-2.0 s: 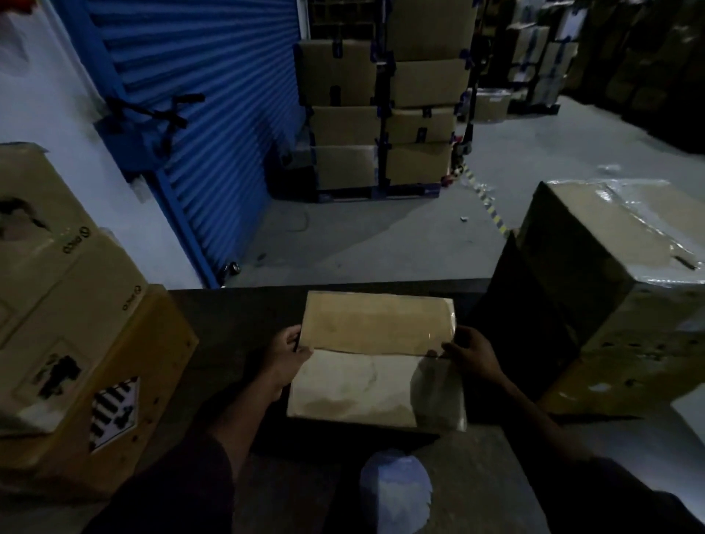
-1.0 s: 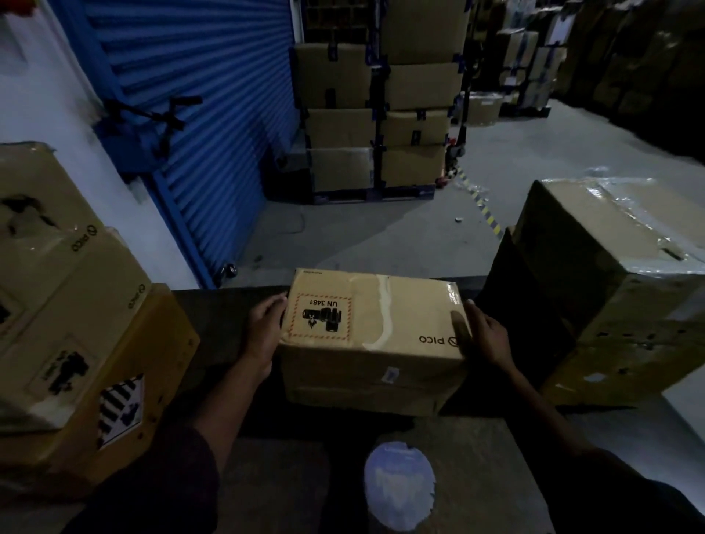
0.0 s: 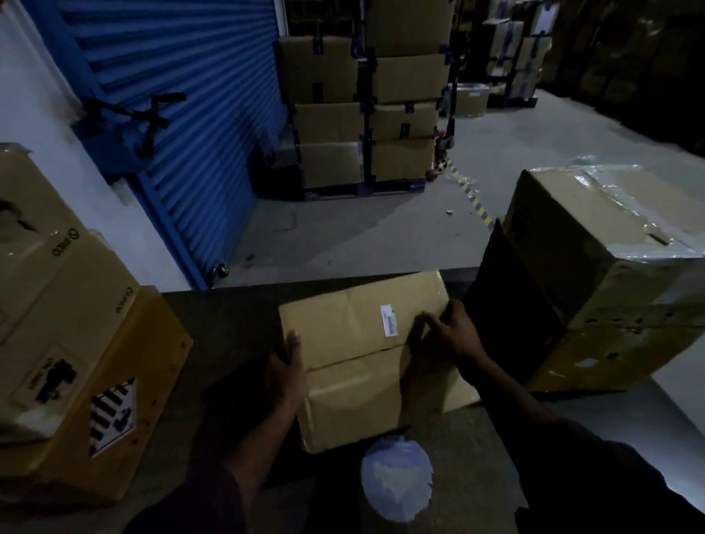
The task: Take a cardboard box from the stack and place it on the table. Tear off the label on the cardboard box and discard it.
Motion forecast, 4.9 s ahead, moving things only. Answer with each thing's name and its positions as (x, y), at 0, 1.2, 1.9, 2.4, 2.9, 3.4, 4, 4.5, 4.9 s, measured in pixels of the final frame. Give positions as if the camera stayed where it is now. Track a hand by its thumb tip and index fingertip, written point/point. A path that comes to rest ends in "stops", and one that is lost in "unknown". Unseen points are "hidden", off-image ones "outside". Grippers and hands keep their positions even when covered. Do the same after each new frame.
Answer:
small cardboard box with stained side: (372, 358) (354, 375) (378, 376) stops
white barcode label: (389, 320) (384, 344) (404, 378) (404, 378) (403, 378) stops
left hand: (292, 335)/(278, 345) (341, 392)/(302, 370) (368, 384)/(352, 370) (367, 393)/(354, 380) (367, 392)/(356, 380) (367, 392)/(359, 375) stops
right hand: (418, 312)/(438, 299) (412, 378)/(432, 328) (422, 402)/(438, 381) (417, 390)/(417, 383) (414, 384)/(418, 378) (417, 380)/(420, 375) (414, 389)/(417, 379) (411, 397)/(411, 388) (411, 398)/(413, 390)

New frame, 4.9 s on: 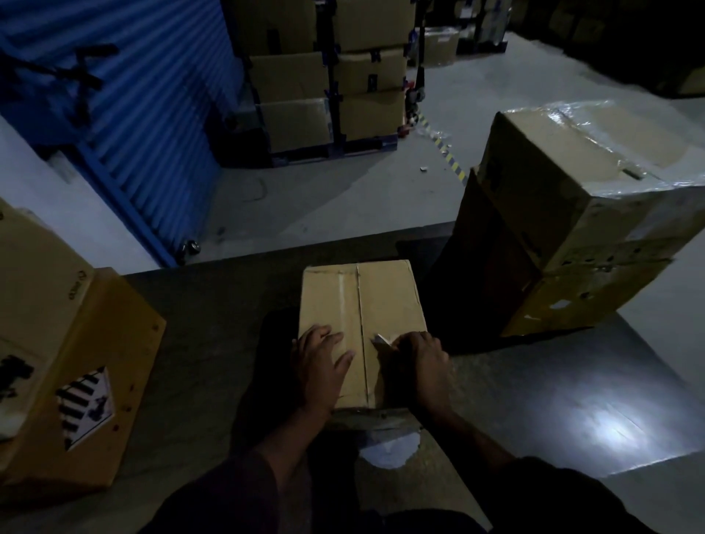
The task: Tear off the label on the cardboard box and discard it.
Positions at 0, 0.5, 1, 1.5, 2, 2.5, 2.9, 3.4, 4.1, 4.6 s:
white barcode label: (384, 341) (382, 339) (377, 343) (417, 338) (445, 352) (508, 403) outside outside hidden hidden
left hand: (351, 353)/(342, 338) (351, 353)/(342, 338) (351, 351)/(341, 339) (353, 357)/(345, 345) (390, 357)/(387, 357) (466, 405)/(462, 403) (593, 511)/(596, 495) outside outside outside
right hand: (394, 355)/(397, 347) (387, 342)/(397, 329) (387, 347)/(386, 342) (421, 336)/(429, 344) (458, 358)/(452, 362) (517, 411)/(516, 408) outside outside outside outside

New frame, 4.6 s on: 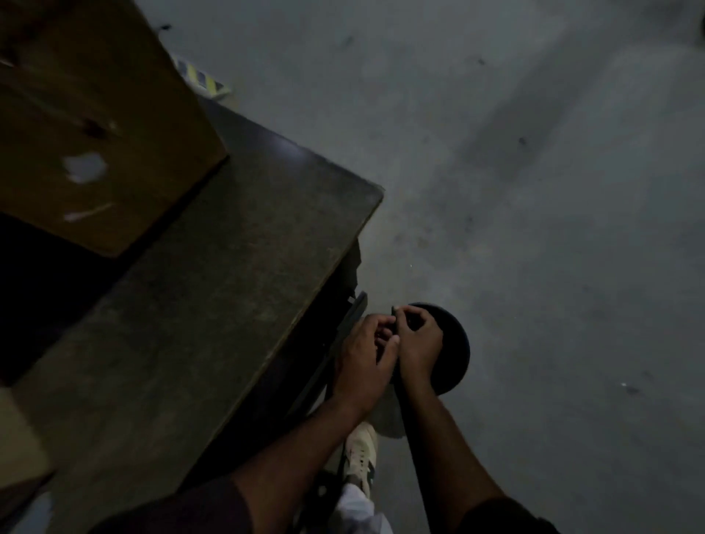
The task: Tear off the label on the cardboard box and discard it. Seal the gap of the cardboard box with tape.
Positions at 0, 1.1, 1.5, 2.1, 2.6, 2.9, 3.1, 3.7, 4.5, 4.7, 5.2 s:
small cardboard box with stained side: (16, 462) outside outside outside outside outside outside outside outside outside outside
left hand: (397, 336)/(394, 322) outside outside outside outside outside outside outside outside outside outside
right hand: (399, 310)/(398, 312) outside outside outside outside outside outside outside outside outside outside

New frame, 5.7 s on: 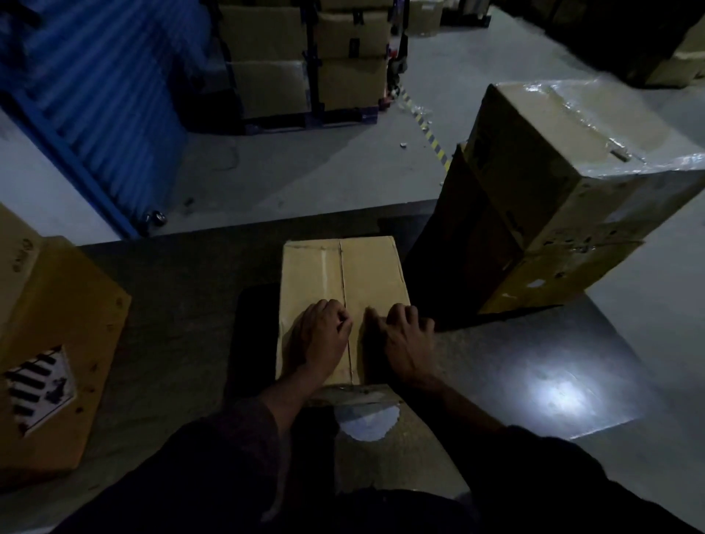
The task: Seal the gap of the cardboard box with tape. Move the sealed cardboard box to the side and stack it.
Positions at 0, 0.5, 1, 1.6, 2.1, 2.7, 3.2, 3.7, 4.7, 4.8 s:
small cardboard box with stained side: (344, 316) (344, 318) (344, 317) (402, 258) (427, 254) (439, 250) (418, 257) stops
left hand: (347, 325)/(343, 323) (349, 322)/(344, 322) (322, 324)/(283, 303) (392, 284)/(357, 254) (405, 298)/(385, 273) (394, 271)/(374, 249) (199, 281)/(180, 269) outside unknown
right hand: (379, 338)/(379, 312) (383, 341)/(381, 317) (392, 347)/(404, 321) (451, 276)/(459, 266) (462, 302)/(451, 298) (404, 316)/(402, 278) (253, 317)/(240, 284) outside unknown

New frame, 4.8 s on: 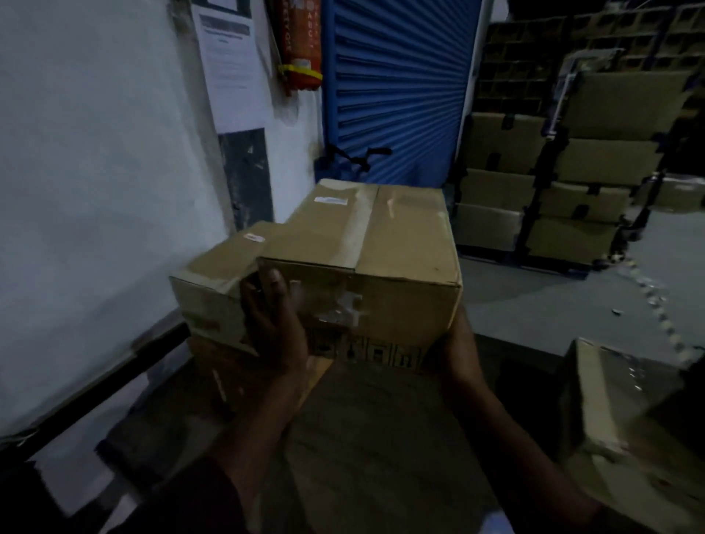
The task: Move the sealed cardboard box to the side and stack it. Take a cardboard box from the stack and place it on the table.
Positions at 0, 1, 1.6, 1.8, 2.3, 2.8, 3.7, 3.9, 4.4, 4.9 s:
cardboard box with pale tape stripe: hidden (441, 463) (455, 477) (458, 482) (461, 489) (460, 486) (463, 490) (461, 490) (462, 489) (451, 484)
white barcode label: hidden (412, 412) (407, 410) (407, 410) (407, 411) (406, 412) (403, 410) (403, 412) (412, 414) (458, 437)

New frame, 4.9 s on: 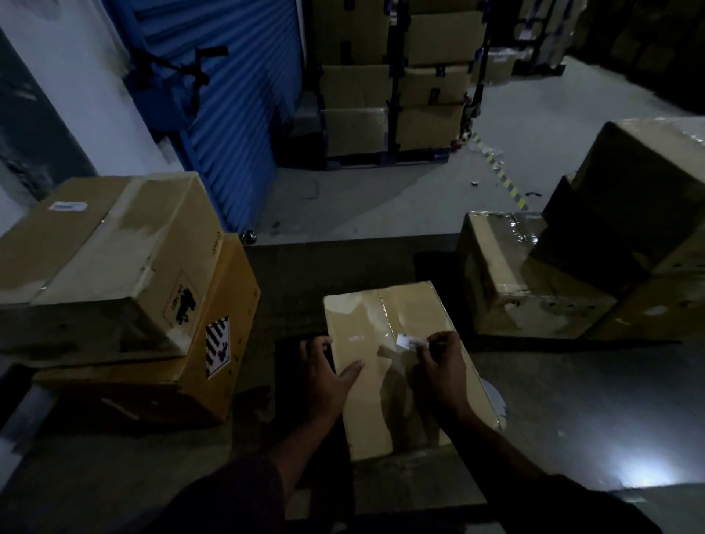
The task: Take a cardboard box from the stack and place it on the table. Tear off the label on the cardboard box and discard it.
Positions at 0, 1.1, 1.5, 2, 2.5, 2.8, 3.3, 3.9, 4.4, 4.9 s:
cardboard box with pale tape stripe: (403, 377) (362, 358) (362, 358) (362, 358) (362, 358) (362, 358) (362, 358) (362, 358) (362, 358) (402, 377)
white barcode label: (409, 342) outside outside outside outside outside hidden hidden hidden hidden
left hand: (363, 363)/(333, 342) outside outside outside outside outside outside outside (560, 363)/(557, 361) (348, 359)/(330, 343)
right hand: (419, 341)/(428, 339) outside outside outside outside outside outside outside (541, 361)/(530, 355) (377, 380)/(372, 356)

